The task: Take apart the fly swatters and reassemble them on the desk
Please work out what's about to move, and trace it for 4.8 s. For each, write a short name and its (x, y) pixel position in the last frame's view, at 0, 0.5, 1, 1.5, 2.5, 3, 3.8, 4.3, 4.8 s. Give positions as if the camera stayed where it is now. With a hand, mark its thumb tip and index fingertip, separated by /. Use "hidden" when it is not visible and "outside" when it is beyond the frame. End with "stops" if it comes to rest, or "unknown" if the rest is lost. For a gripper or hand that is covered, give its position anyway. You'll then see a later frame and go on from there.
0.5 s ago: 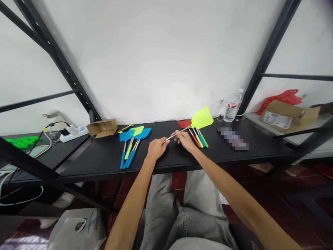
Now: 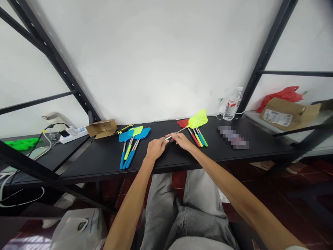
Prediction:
left hand: (168, 141)/(167, 140) (169, 141)/(167, 139) (165, 140)/(165, 139) (166, 141)/(167, 142) (167, 141)/(169, 144) (170, 141)/(169, 141) (170, 143)/(169, 147) (170, 143)/(169, 146) (149, 142)/(148, 139)
right hand: (171, 134)/(166, 137) (194, 121)/(185, 122) (197, 123)/(187, 122) (189, 123)/(182, 126) (181, 128)/(175, 132) (171, 136)/(169, 139) (180, 134)/(181, 125) (184, 136)/(182, 127) (181, 136)/(177, 133)

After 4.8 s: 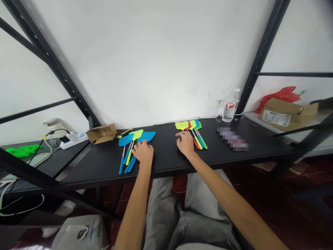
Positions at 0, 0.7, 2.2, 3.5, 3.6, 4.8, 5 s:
blue fly swatter: (139, 148) (146, 142) (175, 136) stops
left hand: (148, 146)/(147, 143) (148, 141)/(150, 137) (166, 141)/(168, 139) (162, 143)/(165, 144) (163, 143)/(165, 145) (165, 143)/(167, 145) (165, 143)/(169, 144)
right hand: (181, 139)/(176, 136) (178, 139)/(174, 139) (176, 133)/(174, 135) (181, 131)/(184, 135) (181, 131)/(183, 132) (179, 132)/(179, 131) (178, 133)/(177, 132)

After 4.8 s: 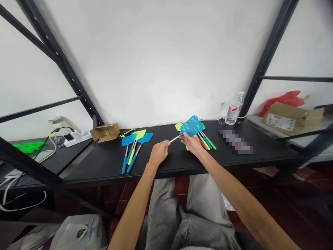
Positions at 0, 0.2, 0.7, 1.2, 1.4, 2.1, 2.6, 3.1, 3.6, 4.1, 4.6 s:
blue fly swatter: (178, 137) (177, 137) (179, 136) (180, 136) (179, 135) (181, 137) (180, 134) (174, 132) stops
left hand: (168, 144)/(170, 146) (169, 144)/(171, 145) (173, 145)/(173, 142) (171, 144)/(171, 146) (170, 144)/(170, 146) (171, 144)/(173, 151) (167, 144)/(169, 140) (173, 135)/(171, 136) (172, 136)/(171, 136) stops
right hand: (183, 133)/(183, 132) (181, 134)/(181, 133) (180, 135)/(182, 133) (182, 134)/(184, 132) (183, 133)/(183, 133) (183, 133)/(185, 133) (184, 131)/(186, 131) (176, 129)/(177, 129) (177, 128)/(178, 128) (180, 126)/(181, 128) (181, 126)/(181, 127)

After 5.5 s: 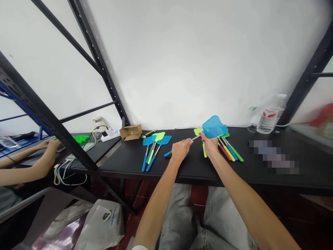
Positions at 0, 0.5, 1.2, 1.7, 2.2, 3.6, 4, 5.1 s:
blue fly swatter: (196, 138) (196, 137) (199, 136) (200, 136) (202, 135) (209, 135) (208, 134) (196, 136)
left hand: (192, 142)/(191, 141) (188, 142)/(187, 141) (179, 143)/(179, 143) (181, 144)/(181, 143) (182, 144)/(180, 142) (167, 141)/(168, 138) (169, 142)/(170, 139) (163, 143)/(167, 141)
right hand: (200, 132)/(203, 133) (206, 130)/(209, 131) (208, 129)/(205, 130) (195, 135)/(193, 137) (206, 130)/(204, 134) (217, 129)/(213, 132) (209, 131)/(206, 134) (205, 132)/(203, 137)

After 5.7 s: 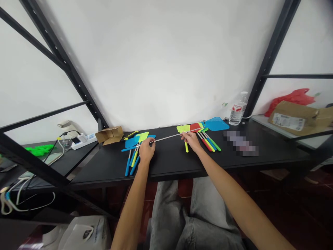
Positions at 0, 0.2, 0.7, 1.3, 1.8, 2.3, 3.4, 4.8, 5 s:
blue fly swatter: (176, 135) (174, 135) (174, 135) (172, 136) (170, 136) (172, 135) (169, 136) (177, 134) (176, 135)
left hand: (153, 143)/(155, 141) (153, 142)/(155, 140) (155, 142)/(156, 140) (154, 141)/(155, 139) (157, 141)/(157, 140) (159, 141)/(159, 141) (160, 141)/(159, 140) (162, 143)/(161, 142) (163, 143)/(162, 142)
right hand: (182, 132)/(182, 138) (188, 128)/(186, 133) (196, 126)/(191, 130) (200, 124)/(196, 130) (188, 128)/(184, 130) (205, 125)/(200, 133) (184, 129)/(189, 135) (192, 125)/(192, 133) (186, 128)/(187, 133)

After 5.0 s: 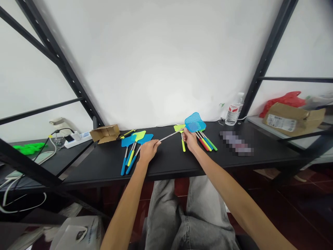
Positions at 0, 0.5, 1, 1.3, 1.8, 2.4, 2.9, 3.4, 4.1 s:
blue fly swatter: (174, 134) (182, 134) (182, 133) (180, 134) (179, 134) (177, 134) (174, 134) (172, 135) (176, 136)
left hand: (160, 143)/(160, 142) (163, 145)/(162, 145) (162, 145)/(161, 148) (162, 145)/(161, 149) (162, 144)/(161, 147) (161, 144)/(159, 149) (161, 144)/(160, 150) (160, 144)/(159, 150) (161, 145)/(160, 143)
right hand: (184, 128)/(184, 133) (202, 124)/(194, 129) (185, 128)/(183, 132) (181, 130)/(179, 134) (184, 128)/(180, 132) (194, 124)/(195, 133) (185, 130)/(188, 137) (181, 133)/(182, 138) (193, 126)/(192, 128)

